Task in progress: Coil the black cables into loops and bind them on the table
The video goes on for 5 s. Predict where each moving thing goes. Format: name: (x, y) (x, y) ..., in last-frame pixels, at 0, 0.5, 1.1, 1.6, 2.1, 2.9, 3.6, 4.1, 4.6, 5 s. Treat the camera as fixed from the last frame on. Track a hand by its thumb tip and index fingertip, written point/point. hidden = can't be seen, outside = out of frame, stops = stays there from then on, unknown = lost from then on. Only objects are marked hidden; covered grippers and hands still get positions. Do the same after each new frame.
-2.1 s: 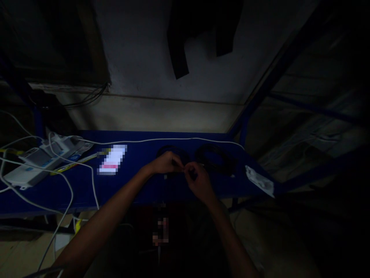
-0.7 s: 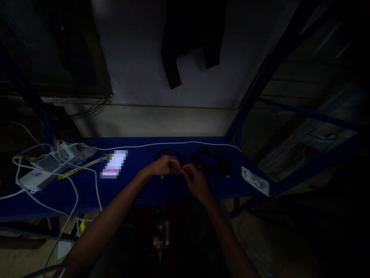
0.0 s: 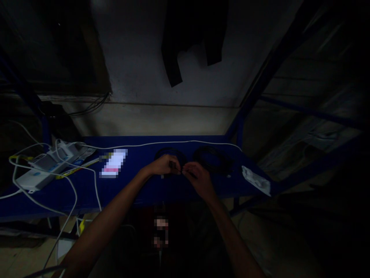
coiled black cable: (210, 158) (210, 158) (210, 158) (210, 158) (210, 158) (210, 158) (209, 159) (209, 158) (209, 154) (200, 137)
left hand: (181, 174)/(180, 171) (179, 172)/(178, 169) (181, 166)/(178, 164) (159, 140)/(157, 140) (151, 146)/(153, 145) (152, 145)/(156, 144) (164, 149)/(165, 151) (166, 154)/(167, 154) stops
right hand: (182, 170)/(185, 167) (179, 172)/(179, 171) (181, 171)/(180, 170) (177, 174)/(175, 168) (173, 180)/(176, 178) (177, 175)/(177, 174) (208, 171)/(207, 162) (210, 167)/(208, 165) (214, 160)/(211, 159) (199, 159)/(194, 155)

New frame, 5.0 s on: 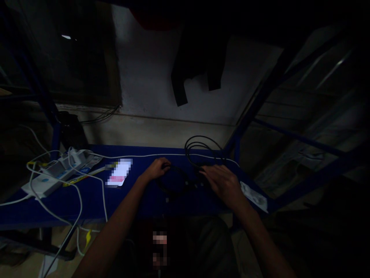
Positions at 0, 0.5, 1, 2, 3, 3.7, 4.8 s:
coiled black cable: (204, 154) (174, 173) (174, 180) (174, 182) (174, 181) (174, 182) hidden
coiled black cable: hidden (210, 173) (210, 173) (211, 175) (210, 174) (210, 174) (175, 169)
left hand: (169, 168)/(171, 165) (168, 159)/(168, 162) (169, 156)/(169, 163) (171, 164)/(171, 165) (171, 164)/(171, 165) (172, 164)/(171, 166) (160, 147)/(169, 155)
right hand: (203, 175)/(198, 170) (176, 190)/(171, 187) (193, 185)/(191, 176) (208, 182)/(208, 180) (213, 184)/(212, 180) (215, 183)/(211, 181) (184, 183)/(175, 180)

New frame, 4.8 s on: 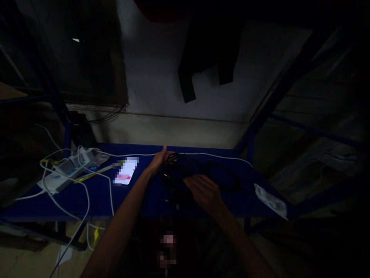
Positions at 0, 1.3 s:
coiled black cable: (182, 170) (179, 177)
left hand: (166, 146)/(176, 154) (176, 160)/(176, 159)
right hand: (192, 185)/(182, 181) (175, 161)/(173, 157)

